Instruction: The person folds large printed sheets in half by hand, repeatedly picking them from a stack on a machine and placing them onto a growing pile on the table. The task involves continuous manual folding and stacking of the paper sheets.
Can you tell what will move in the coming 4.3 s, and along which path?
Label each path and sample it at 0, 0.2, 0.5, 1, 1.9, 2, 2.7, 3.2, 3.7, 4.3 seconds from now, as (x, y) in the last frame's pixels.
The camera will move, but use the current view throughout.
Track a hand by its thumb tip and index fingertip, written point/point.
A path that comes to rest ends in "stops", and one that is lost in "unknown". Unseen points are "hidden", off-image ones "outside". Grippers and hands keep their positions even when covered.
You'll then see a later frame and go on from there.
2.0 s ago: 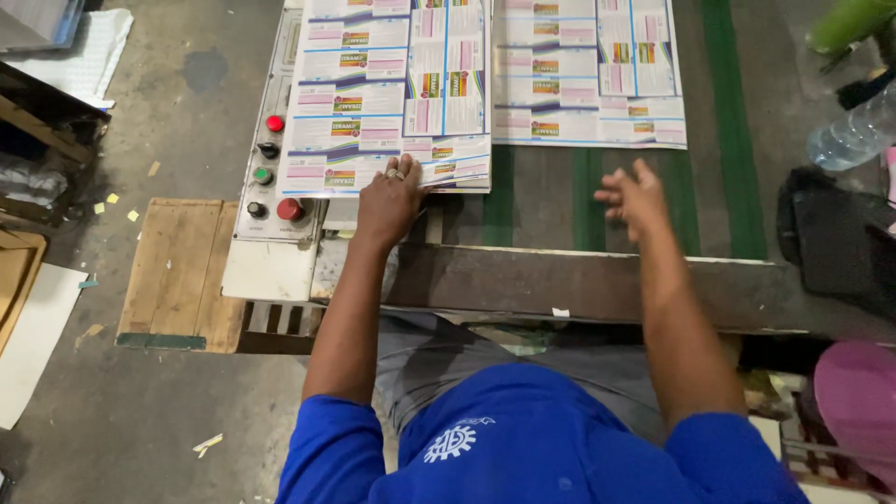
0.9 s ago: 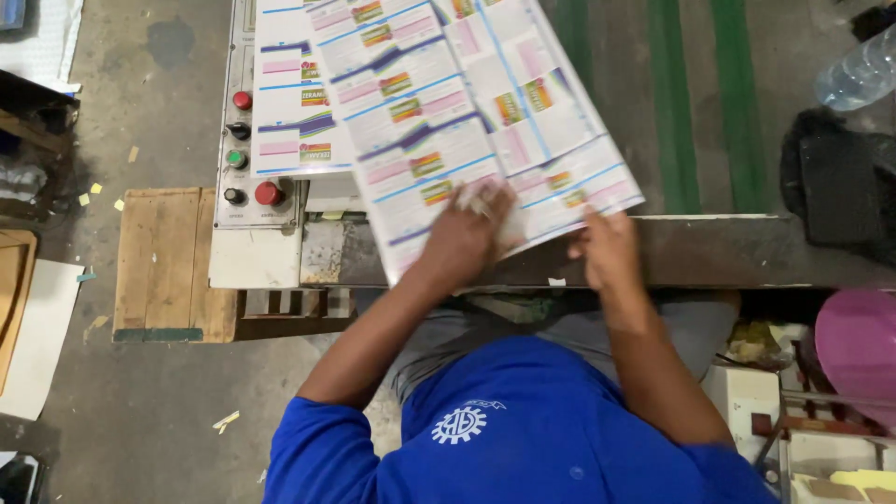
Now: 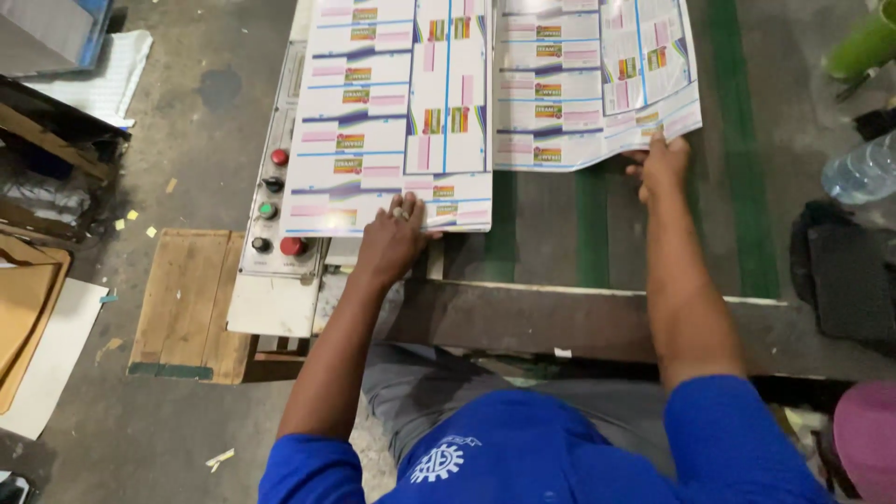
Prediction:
printed paper sheet: (594, 59) (593, 41) (615, 39) (615, 39) hidden hidden hidden hidden hidden hidden
printed paper sheet: (395, 105) (395, 105) (401, 108) (535, 187) (607, 63) (648, 69) (648, 69) hidden hidden hidden
printed paper sheet: hidden hidden hidden (359, 109) (393, 109) (395, 106) (529, 168) (607, 161) (595, 89) (632, 67)
printed paper sheet: hidden hidden hidden hidden hidden hidden (404, 130) (404, 130) (407, 131) (496, 175)
left hand: (437, 232)/(417, 204) (434, 231)/(416, 204) (434, 227)/(435, 204) (451, 243)/(445, 218) (410, 226)/(414, 215) (405, 219)/(410, 205) (495, 266)/(496, 237) (416, 235)/(417, 211) (410, 217)/(413, 210) (537, 292)/(538, 263)
right hand: (657, 128)/(650, 124) (638, 119)/(638, 116) (528, 247)/(531, 226) (640, 278)/(638, 272) (644, 145)/(640, 144) (642, 164)/(650, 160) (615, 275)/(614, 262) (670, 272)/(669, 262) (650, 168)/(640, 166) (580, 273)/(575, 262)

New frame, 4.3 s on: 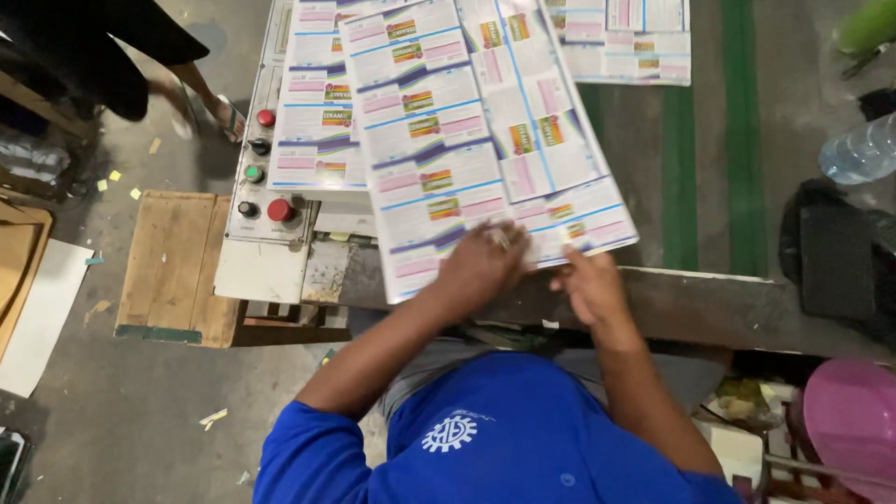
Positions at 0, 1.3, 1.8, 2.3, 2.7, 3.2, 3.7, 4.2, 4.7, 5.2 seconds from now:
printed paper sheet: (476, 140) (586, 77) outside outside hidden hidden hidden hidden hidden hidden
printed paper sheet: (319, 84) (377, 97) (372, 144) (563, 165) (570, 132) (566, 51) outside outside outside hidden
printed paper sheet: hidden hidden (316, 8) (316, 8) (380, 105) (382, 81) (421, 133) (599, 142) (585, 130) (578, 51)
printed paper sheet: hidden hidden hidden hidden hidden hidden (302, 1) (302, 1) (376, 95) (373, 68)
left hand: (522, 266)/(523, 237) (396, 197)/(396, 185) (508, 260)/(510, 230) (422, 223)/(388, 179) (391, 205)/(392, 189) (390, 204)/(391, 190) (504, 258)/(501, 242) (413, 207)/(382, 166) (384, 201)/(386, 182) (382, 194)/(384, 193)
right hand: (566, 249)/(562, 238) (639, 174)/(633, 172) (539, 236)/(530, 228) (675, 288)/(679, 270) (664, 268)/(668, 253) (643, 165)/(634, 162) (538, 237)/(531, 230) (674, 266)/(678, 229) (641, 259)/(641, 242) (626, 163)/(616, 159)

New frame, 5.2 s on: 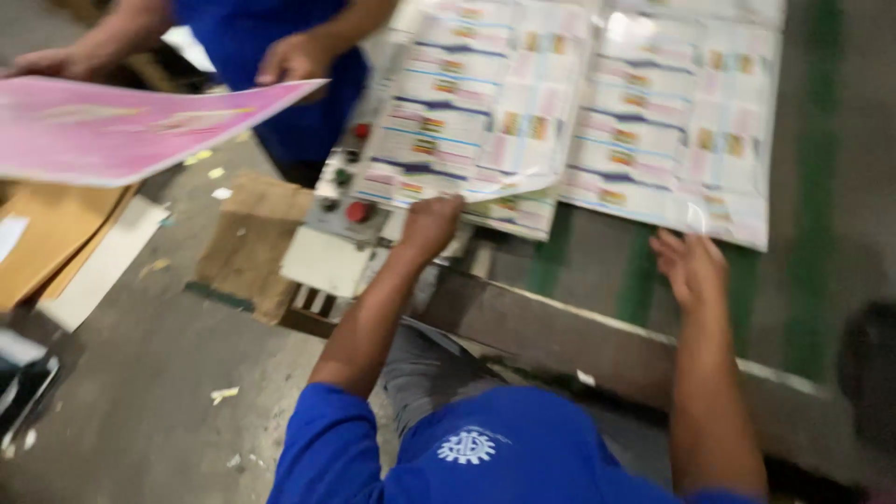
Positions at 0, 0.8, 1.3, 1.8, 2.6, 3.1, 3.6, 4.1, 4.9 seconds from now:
printed paper sheet: (672, 119) (712, 88) hidden hidden hidden hidden hidden hidden hidden
printed paper sheet: (483, 98) (624, 194) (688, 192) (700, 93) (700, 93) hidden hidden hidden hidden
printed paper sheet: hidden (441, 111) (483, 115) (492, 101) (698, 213) (679, 199) (713, 119) (713, 119) hidden
printed paper sheet: hidden hidden hidden hidden (481, 108) (481, 114) (490, 107) (565, 198) (666, 243)
left hand: (451, 210)/(453, 210) (480, 235)/(479, 205) (458, 215)/(464, 204) (456, 211)/(463, 195) (486, 232)/(465, 177) (454, 210)/(459, 201) (465, 221)/(471, 207) (562, 335)/(567, 305) (482, 202)/(467, 169)
right hand: (690, 232)/(680, 226) (671, 337)/(669, 324) (681, 333)/(680, 320) (679, 259)/(669, 251) (711, 365)/(704, 353) (685, 342)/(678, 332) (661, 300)/(659, 283) (609, 321)/(600, 311) (708, 376)/(707, 363)

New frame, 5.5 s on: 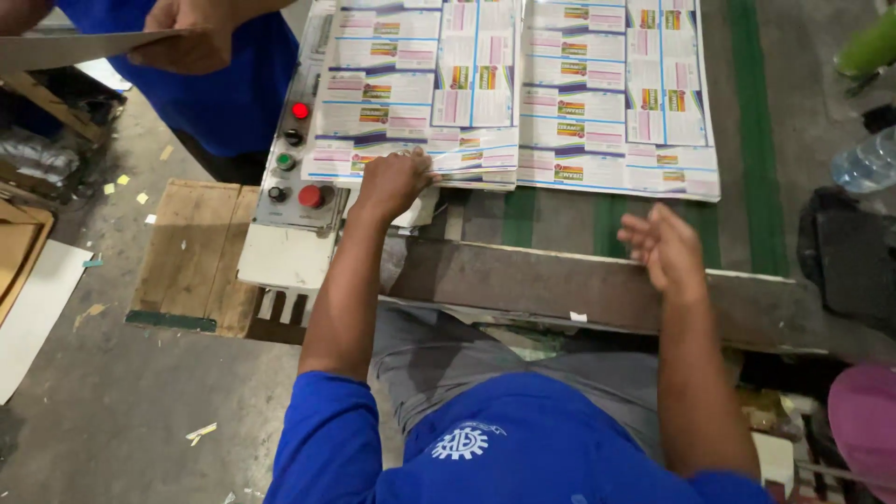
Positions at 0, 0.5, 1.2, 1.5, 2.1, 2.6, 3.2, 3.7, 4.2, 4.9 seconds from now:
printed paper sheet: (417, 77) (482, 76) (670, 130) (647, 133) (626, 10) (626, 10) (626, 10) hidden hidden hidden
printed paper sheet: hidden (331, 89) (331, 89) (427, 73) (438, 52) (422, 55) (567, 144) (630, 98) (651, 10) (651, 10)
printed paper sheet: hidden hidden hidden hidden hidden (485, 172) (485, 172) (418, 69) (425, 67) (518, 134)
left hand: (437, 174)/(422, 166) (466, 206)/(478, 182) (448, 191)/(428, 144) (448, 186)/(428, 153) (430, 160)/(428, 160) (438, 167)/(447, 149) (473, 209)/(476, 192) (417, 174)/(414, 168) (422, 195)/(418, 176) (543, 268)/(547, 236)
right hand: (656, 214)/(647, 205) (571, 261)/(561, 244) (689, 292)/(687, 283) (670, 273)/(666, 265) (649, 186)/(654, 176) (577, 256)/(567, 239) (650, 257)/(656, 237) (668, 218)/(666, 209) (633, 165)/(636, 155) (589, 237)/(580, 230)

